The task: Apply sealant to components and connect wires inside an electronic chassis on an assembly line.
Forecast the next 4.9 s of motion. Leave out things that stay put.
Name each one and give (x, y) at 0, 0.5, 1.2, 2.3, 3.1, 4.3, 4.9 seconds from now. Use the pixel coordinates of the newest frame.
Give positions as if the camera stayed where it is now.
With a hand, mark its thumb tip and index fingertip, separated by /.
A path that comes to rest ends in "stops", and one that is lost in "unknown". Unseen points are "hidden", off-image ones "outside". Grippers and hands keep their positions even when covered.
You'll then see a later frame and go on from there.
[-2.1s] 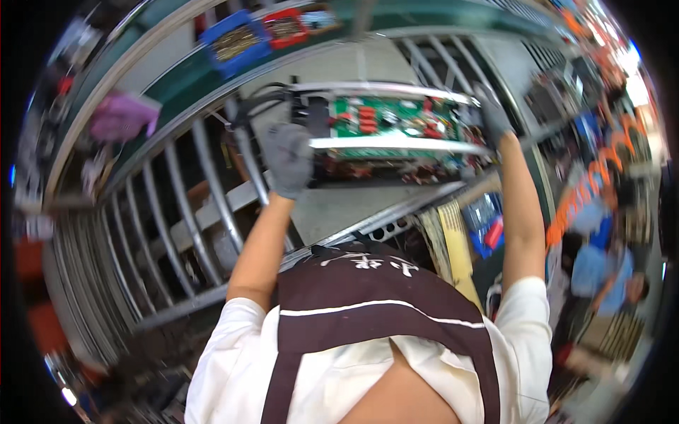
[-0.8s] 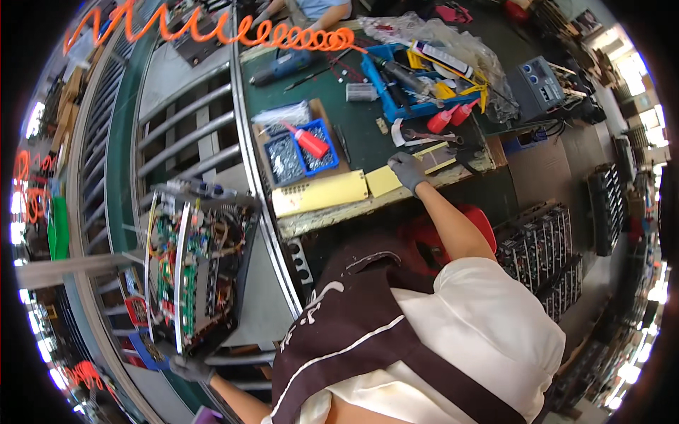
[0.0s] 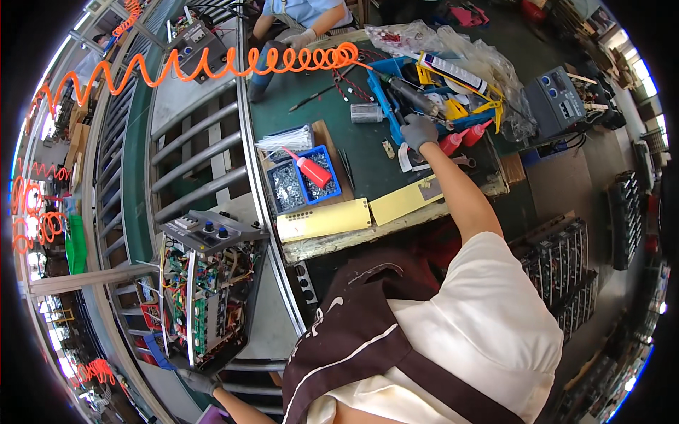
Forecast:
open electronic chassis with green circuit board: (208, 291) (208, 292) (207, 292) (196, 299) (201, 293) (200, 310) (199, 309)
small blue-headed hand tool: (403, 119) (361, 163) stops
steel combination wrench: (450, 160) (450, 160) (450, 160) (432, 161) hidden (241, 272) (250, 279)
right hand: (403, 127)/(408, 125) (375, 170)/(374, 164) (449, 159)/(449, 158) (450, 156)/(451, 156) (400, 201)/(397, 196) (281, 241)/(287, 235) (268, 242)/(271, 234)

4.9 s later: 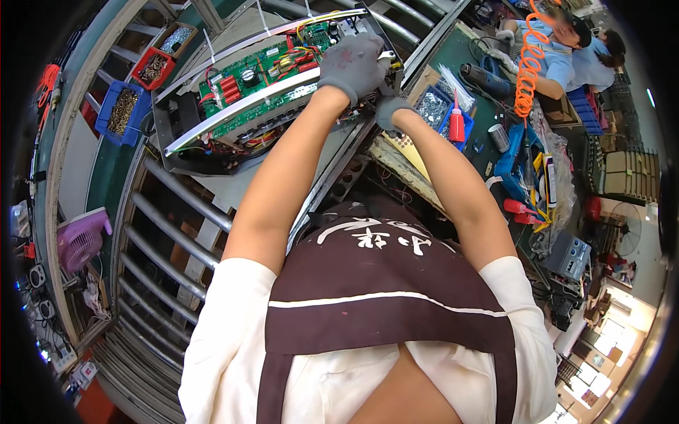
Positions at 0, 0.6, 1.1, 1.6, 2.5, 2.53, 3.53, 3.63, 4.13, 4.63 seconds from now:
open electronic chassis with green circuit board: (274, 90) (289, 94) (305, 98) (300, 84) (267, 94) (268, 93) (256, 116) (259, 112) (259, 105) (258, 105)
steel combination wrench: (380, 128) (379, 141) hidden hidden hidden hidden (359, 155) (358, 155) (380, 161) (479, 171)
left hand: (386, 58)/(374, 50) (381, 59)/(369, 49) (371, 56)/(358, 49) (376, 60)/(364, 54) (374, 102)/(370, 101) (375, 109)/(368, 104) (357, 125)/(346, 118) (359, 124)/(347, 117) (360, 99)/(356, 89) (354, 109)/(352, 110)
right hand: (383, 121)/(383, 119) (383, 153)/(379, 153) (377, 142)/(376, 137) (377, 136)/(376, 134) (371, 146)/(370, 147) (372, 146)/(371, 147) (355, 162)/(357, 167) (354, 163)/(355, 166) (374, 183)/(371, 186) (471, 185)/(469, 184)

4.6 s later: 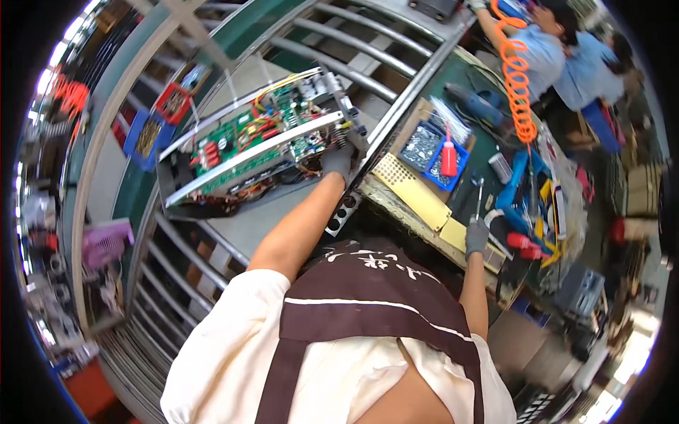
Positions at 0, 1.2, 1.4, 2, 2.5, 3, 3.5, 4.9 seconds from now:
open electronic chassis with green circuit board: (260, 146) (266, 148) (263, 147) (257, 135) (258, 153) (260, 156) (261, 163) (254, 148)
steel combination wrench: (478, 204) hidden hidden (477, 184) stops
thin adhesive label strip: (499, 247) (499, 247) (499, 247) (499, 247) (499, 247) (499, 247) (504, 251) (512, 237)
left hand: (347, 148)/(348, 149) (166, 201)/(161, 200) (159, 187)/(157, 187) (151, 123)/(166, 114) (290, 189)/(272, 157) (287, 184)/(272, 173) (290, 184)/(282, 173) (475, 217)/(466, 224)
right hand: (472, 218)/(471, 217) (314, 66)/(317, 63) (320, 66)/(323, 66) (327, 113)/(329, 109) (306, 134)/(311, 124) (452, 201)/(459, 195) (484, 227)/(485, 223) (476, 225)/(480, 219)

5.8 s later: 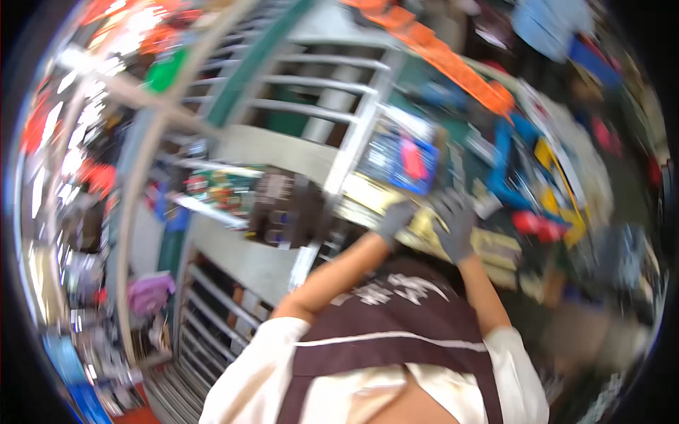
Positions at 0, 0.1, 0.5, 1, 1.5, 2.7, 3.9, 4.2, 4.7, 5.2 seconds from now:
thin adhesive label strip: (417, 231) (398, 232) (338, 235) (308, 261) (291, 265) (291, 277) (291, 288) (296, 293) (293, 297) (297, 298)
left hand: (418, 210)/(417, 213) (414, 209)/(413, 213) (345, 226)/(348, 235) (314, 248)/(320, 257) (298, 257)/(306, 264) (306, 273)/(310, 267) (305, 286)/(312, 279) (307, 287)/(313, 283) (303, 288)/(308, 287) (305, 284)/(307, 285)
right hand: (443, 214)/(442, 199) (422, 214)/(419, 203) (361, 232)/(355, 224) (326, 259)/(320, 248) (317, 271)/(305, 259) (322, 276)/(301, 267) (329, 290)/(306, 280) (330, 291)/(310, 279) (323, 298)/(300, 287) (323, 297)/(308, 289)

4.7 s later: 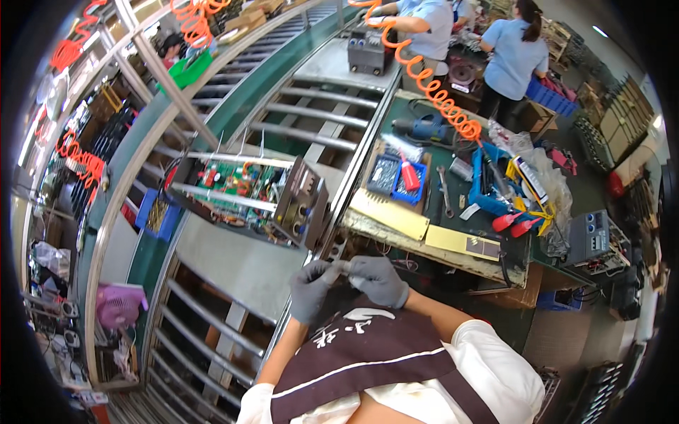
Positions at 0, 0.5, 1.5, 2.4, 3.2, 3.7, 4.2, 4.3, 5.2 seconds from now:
thin adhesive label strip: (339, 267) (341, 268) (341, 257) (353, 289) (350, 288) (351, 286) (346, 266) (344, 266) (336, 271)
left hand: (337, 270)/(339, 272) (341, 265)/(339, 269) (334, 259)/(338, 261) (345, 267)/(341, 259) (349, 271)/(344, 258) (353, 272)/(349, 260) (350, 274)/(346, 259) (349, 274)/(345, 259) (337, 277)/(333, 262)
right hand: (358, 278)/(338, 266) (357, 278)/(344, 269) (356, 268)/(337, 255) (345, 266)/(353, 255) (351, 261)/(350, 254) (355, 263)/(354, 255) (352, 264)/(348, 259) (350, 262)/(347, 258) (342, 269)/(342, 263)

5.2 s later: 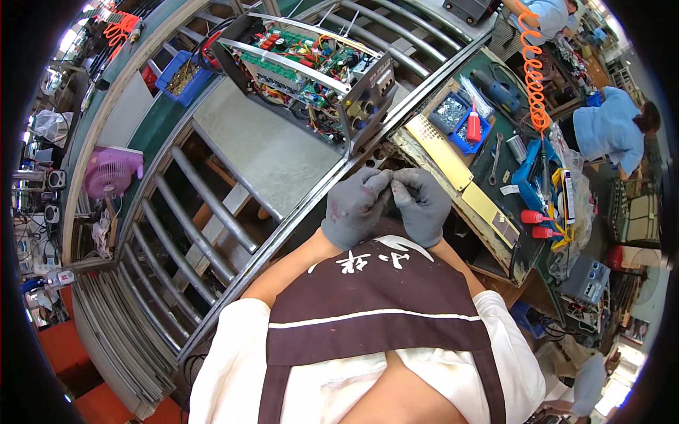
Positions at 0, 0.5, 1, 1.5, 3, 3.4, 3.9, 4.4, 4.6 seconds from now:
thin adhesive label strip: (389, 185) (391, 195) (361, 186) (324, 211) (277, 369) (297, 365) (257, 333) (309, 256) (347, 228)
left hand: (387, 192)/(392, 174) (377, 195)/(377, 182) (350, 198)/(348, 185) (313, 221)/(307, 207) (263, 379)/(262, 374) (286, 372)/(286, 368) (231, 352)/(233, 345) (264, 232)/(273, 226) (285, 198)/(294, 188)
right hand: (395, 185)/(398, 179) (386, 188)/(388, 183) (364, 197)/(361, 190) (320, 207)/(316, 206) (267, 305)/(266, 304) (231, 309)/(228, 306) (252, 298)/(262, 316) (305, 234)/(307, 257) (335, 213)/(332, 226)

